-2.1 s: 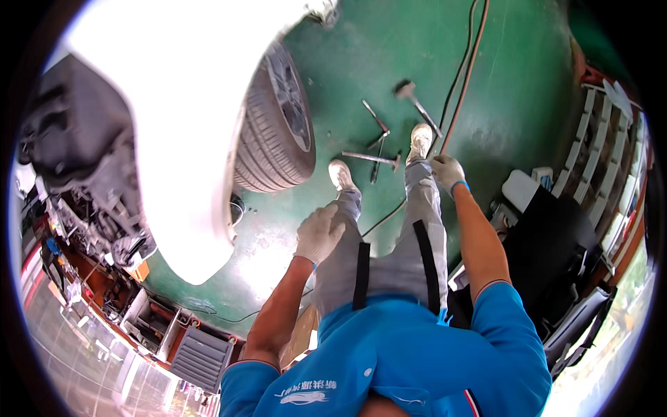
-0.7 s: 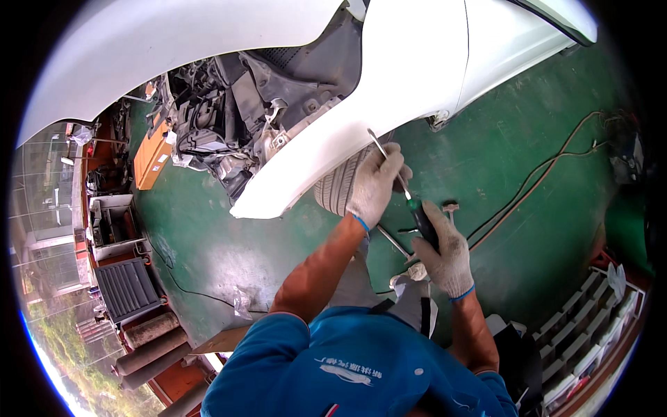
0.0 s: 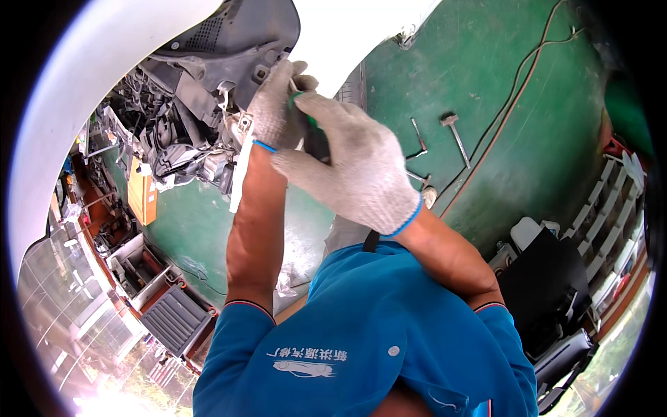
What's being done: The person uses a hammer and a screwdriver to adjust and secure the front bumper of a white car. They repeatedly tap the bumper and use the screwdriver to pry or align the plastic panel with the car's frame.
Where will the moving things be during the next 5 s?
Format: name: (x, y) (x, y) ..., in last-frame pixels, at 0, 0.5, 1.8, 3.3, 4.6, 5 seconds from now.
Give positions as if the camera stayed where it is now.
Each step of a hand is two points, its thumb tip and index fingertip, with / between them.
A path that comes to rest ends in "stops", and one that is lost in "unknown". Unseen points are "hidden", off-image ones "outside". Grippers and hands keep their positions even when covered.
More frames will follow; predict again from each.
long screwdriver with green and black handle: (296, 101) (282, 117) (281, 100) (285, 86) (411, 142) (370, 144)
left hand: (294, 66)/(304, 68) (287, 76)/(300, 72) (276, 91)/(301, 84) (274, 96)/(301, 88) (276, 136)/(254, 140) (285, 137)/(248, 118)
right hand: (283, 155)/(309, 103) (265, 152)/(295, 114) (272, 142)/(284, 108) (258, 158)/(260, 143) (397, 201)/(403, 183) (378, 207)/(394, 173)

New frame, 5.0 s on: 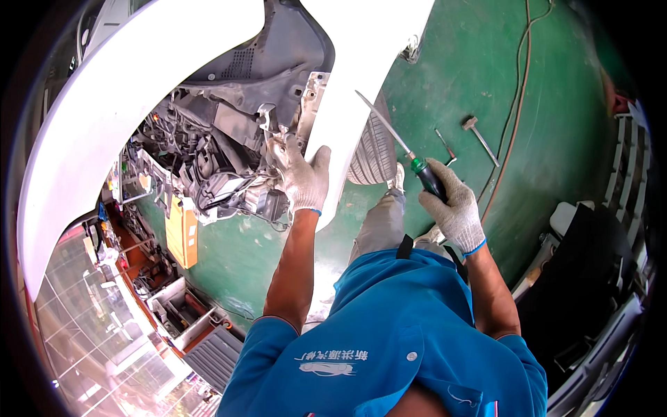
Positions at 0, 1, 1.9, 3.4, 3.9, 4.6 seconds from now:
long screwdriver with green and black handle: (403, 146) (386, 162) (287, 146) (423, 68) (398, 53) (375, 57)
left hand: (325, 152)/(287, 140) (298, 106)/(291, 96) (298, 110)/(291, 103) (342, 131)/(308, 129) (336, 128)/(299, 126) (334, 135)/(291, 127)
right hand: (423, 196)/(431, 164) (408, 182)/(407, 162) (329, 126)/(317, 123) (461, 109)/(440, 76) (447, 88)/(419, 53) (416, 57)/(388, 44)

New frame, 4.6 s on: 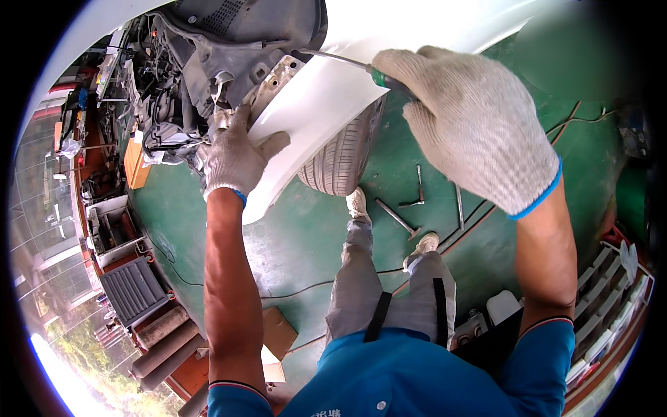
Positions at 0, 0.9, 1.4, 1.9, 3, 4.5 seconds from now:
long screwdriver with green and black handle: (365, 68) (362, 40) (331, 43) (340, 45) (352, 73) (288, 67)
white car fender panel: (331, 92) (326, 92) (336, 86) (341, 82) (330, 89) (344, 82)
left hand: (287, 136)/(248, 106) (291, 127)/(252, 91) (292, 128)/(261, 86) (298, 129)/(272, 89) (268, 94)/(277, 91) (306, 101)/(275, 99)
right hand: (424, 95)/(393, 59) (399, 53)/(403, 48) (379, 42)/(382, 34) (392, 44)/(379, 21) (410, 111)/(397, 64) (338, 52)/(315, 47)

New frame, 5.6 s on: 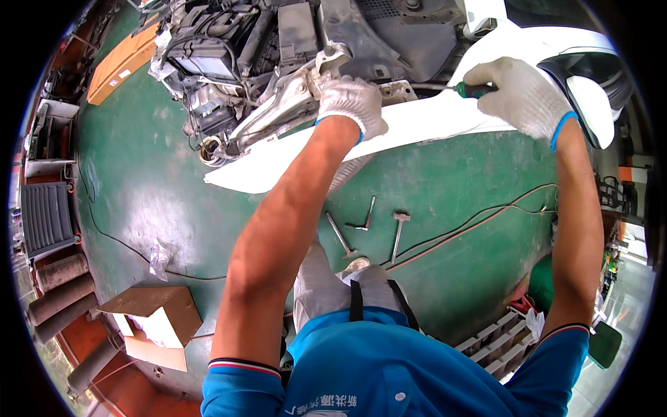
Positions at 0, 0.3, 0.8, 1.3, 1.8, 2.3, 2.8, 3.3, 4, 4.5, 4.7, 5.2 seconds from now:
long screwdriver with green and black handle: (450, 89) (449, 95) (442, 106) (442, 108) (443, 109) (444, 106) (440, 101) (442, 107) (476, 164) (376, 140) (363, 108) (342, 90)
white car fender panel: (424, 118) (423, 116) (415, 119) (405, 119) (402, 119) (394, 117) (391, 114) (388, 113) (387, 109) (390, 113) (407, 109) (404, 108)
left hand: (378, 124)/(365, 96) (374, 125)/(361, 91) (370, 128)/(357, 90) (368, 131)/(359, 84) (362, 129)/(352, 82) (360, 124)/(352, 80) (366, 124)/(356, 83) (361, 122)/(352, 79) (329, 118)/(322, 91) (314, 131)/(284, 110) (332, 124)/(309, 112) (321, 113)/(301, 93)
right hand: (491, 100)/(477, 79) (488, 124)/(483, 120) (476, 141)/(465, 124) (473, 139)/(462, 119) (471, 145)/(463, 127) (463, 135)/(469, 134) (457, 123)/(458, 121) (455, 128)/(457, 128) (482, 208)/(480, 184) (374, 165)/(384, 164) (361, 137)/(375, 134) (347, 111)/(368, 106)

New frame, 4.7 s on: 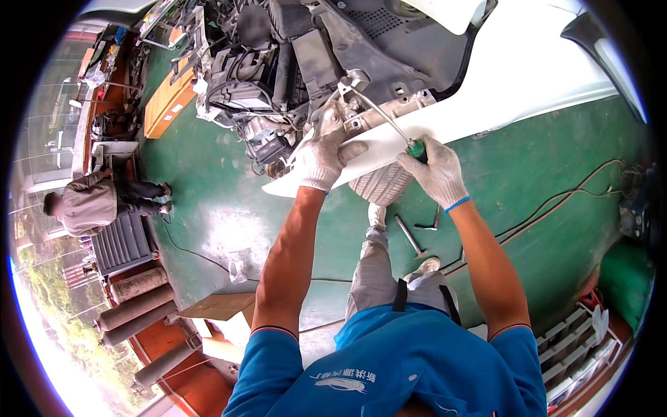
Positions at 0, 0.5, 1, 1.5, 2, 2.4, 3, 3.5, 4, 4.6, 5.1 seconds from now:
long screwdriver with green and black handle: (396, 127) (372, 113) (358, 110) (381, 106) (375, 104) (353, 117) (356, 114) (359, 120) (388, 156) (450, 234) (434, 243)
white car fender panel: (441, 119) (439, 117) (426, 116) (448, 116) (447, 113) (436, 116) (428, 114) (430, 117) (436, 123) (450, 124) (440, 131)
left hand: (369, 148)/(350, 136) (359, 137)/(338, 120) (349, 137)/(328, 120) (373, 136)/(340, 102) (375, 137)/(340, 105) (361, 142)/(332, 109) (355, 134)/(328, 104) (363, 139)/(336, 107) (371, 144)/(345, 108) (388, 149)/(362, 115) (389, 160)/(369, 113)
right hand: (398, 158)/(414, 150) (381, 133)/(401, 124) (374, 129)/(391, 123) (383, 128)/(405, 120) (378, 126)/(397, 114) (365, 130)/(384, 117) (372, 130)/(383, 120) (375, 125)/(386, 119) (396, 170)/(412, 164) (444, 256)/(453, 251) (436, 275)/(444, 261)

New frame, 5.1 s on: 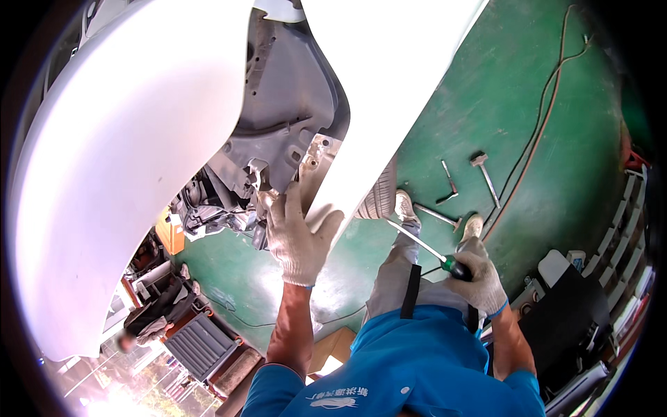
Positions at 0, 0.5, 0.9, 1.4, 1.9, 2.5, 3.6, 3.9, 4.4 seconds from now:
long screwdriver with green and black handle: (434, 252) (463, 206) (454, 166) (432, 162) (430, 165) (430, 170) (469, 184) (454, 185) (438, 193)
white car fender panel: (370, 146) (374, 140) (372, 137) (380, 137) (367, 152) (366, 152) (280, 89) (208, 152) (335, 166)
left hand: (339, 213)/(292, 185) (339, 208)/(290, 186) (330, 197)/(294, 190) (293, 197)/(297, 194) (291, 198)/(292, 197) (290, 199)/(292, 198) (234, 206)/(216, 198) (222, 191)/(206, 184) (252, 180)/(241, 179)
right hand: (448, 284)/(452, 264) (475, 223)/(472, 218) (468, 182)/(464, 171) (436, 176)/(430, 162) (425, 176)/(419, 162) (433, 183)/(427, 166) (466, 196)/(472, 193) (457, 193)/(459, 186) (483, 212)/(483, 208)

